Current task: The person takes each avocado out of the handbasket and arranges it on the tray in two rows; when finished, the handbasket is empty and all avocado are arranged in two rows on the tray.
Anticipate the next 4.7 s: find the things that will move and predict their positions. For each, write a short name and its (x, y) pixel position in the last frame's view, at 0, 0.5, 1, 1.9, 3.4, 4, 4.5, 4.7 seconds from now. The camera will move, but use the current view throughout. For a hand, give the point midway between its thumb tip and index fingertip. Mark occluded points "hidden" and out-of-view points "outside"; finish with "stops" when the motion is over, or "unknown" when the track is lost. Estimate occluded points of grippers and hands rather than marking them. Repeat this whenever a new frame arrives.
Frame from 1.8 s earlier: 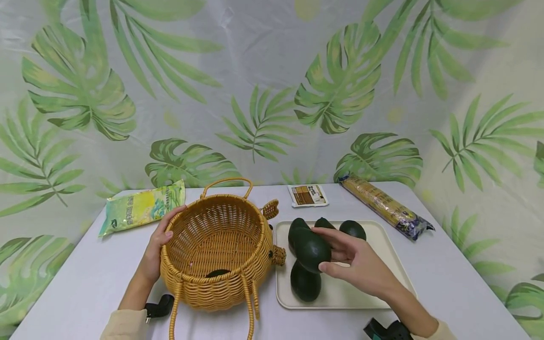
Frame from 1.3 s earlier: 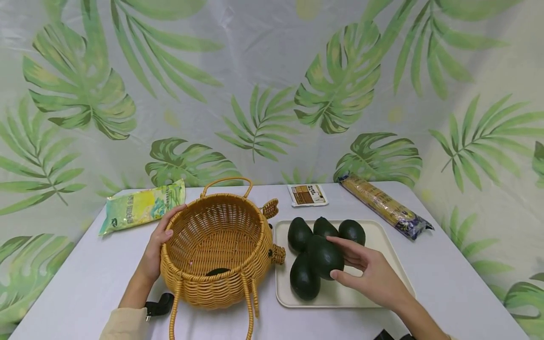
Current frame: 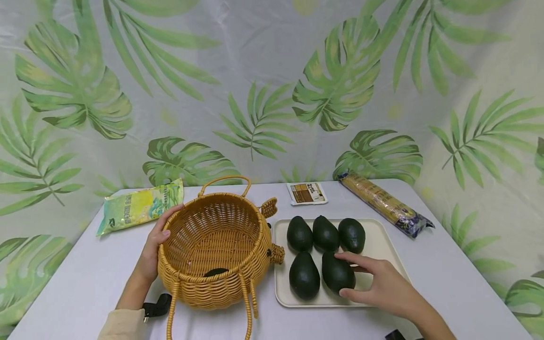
dark green avocado: (337, 272) (335, 279) (333, 280) (329, 278) (328, 283) stops
right hand: (339, 271) (341, 275) (337, 279) (338, 273) (297, 237) (273, 235) (264, 233) (260, 233)

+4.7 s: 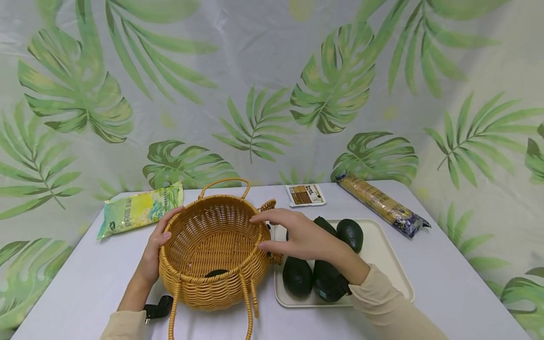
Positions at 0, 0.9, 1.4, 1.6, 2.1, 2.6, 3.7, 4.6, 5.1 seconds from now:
right hand: (260, 233) (232, 238) (217, 244) (210, 244) (203, 251) (203, 262) (212, 274) (217, 270) (213, 265)

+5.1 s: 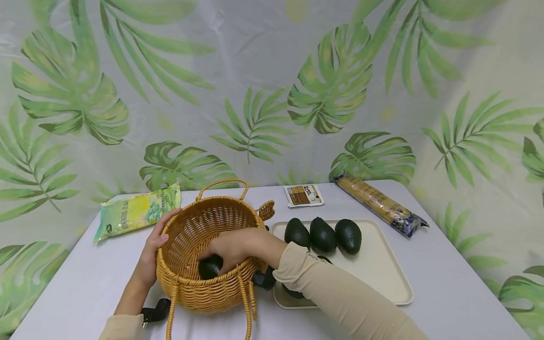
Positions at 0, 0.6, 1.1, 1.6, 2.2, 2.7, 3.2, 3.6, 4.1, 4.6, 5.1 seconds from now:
dark green avocado: (211, 268) (212, 265) (208, 262) (203, 254) (205, 244) (212, 237) (220, 238) (230, 243) (252, 245) (270, 251) (296, 250)
right hand: (211, 267) (218, 266) (213, 262) (206, 253) (210, 241) (217, 233) (225, 236) (236, 242) (258, 243) (277, 248) (303, 248)

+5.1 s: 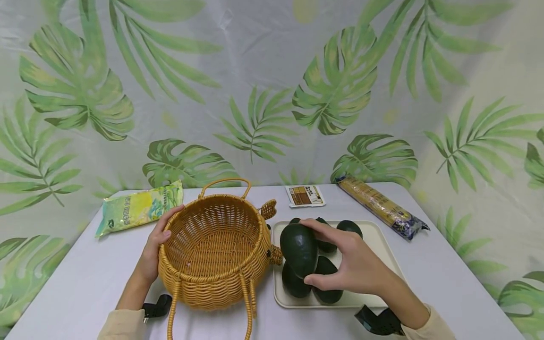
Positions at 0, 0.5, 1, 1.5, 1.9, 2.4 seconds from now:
dark green avocado: (299, 249) (324, 252) (352, 255) (357, 264) (356, 273) hidden
right hand: (306, 248) (330, 251) (356, 255) (362, 264) (360, 272) unknown

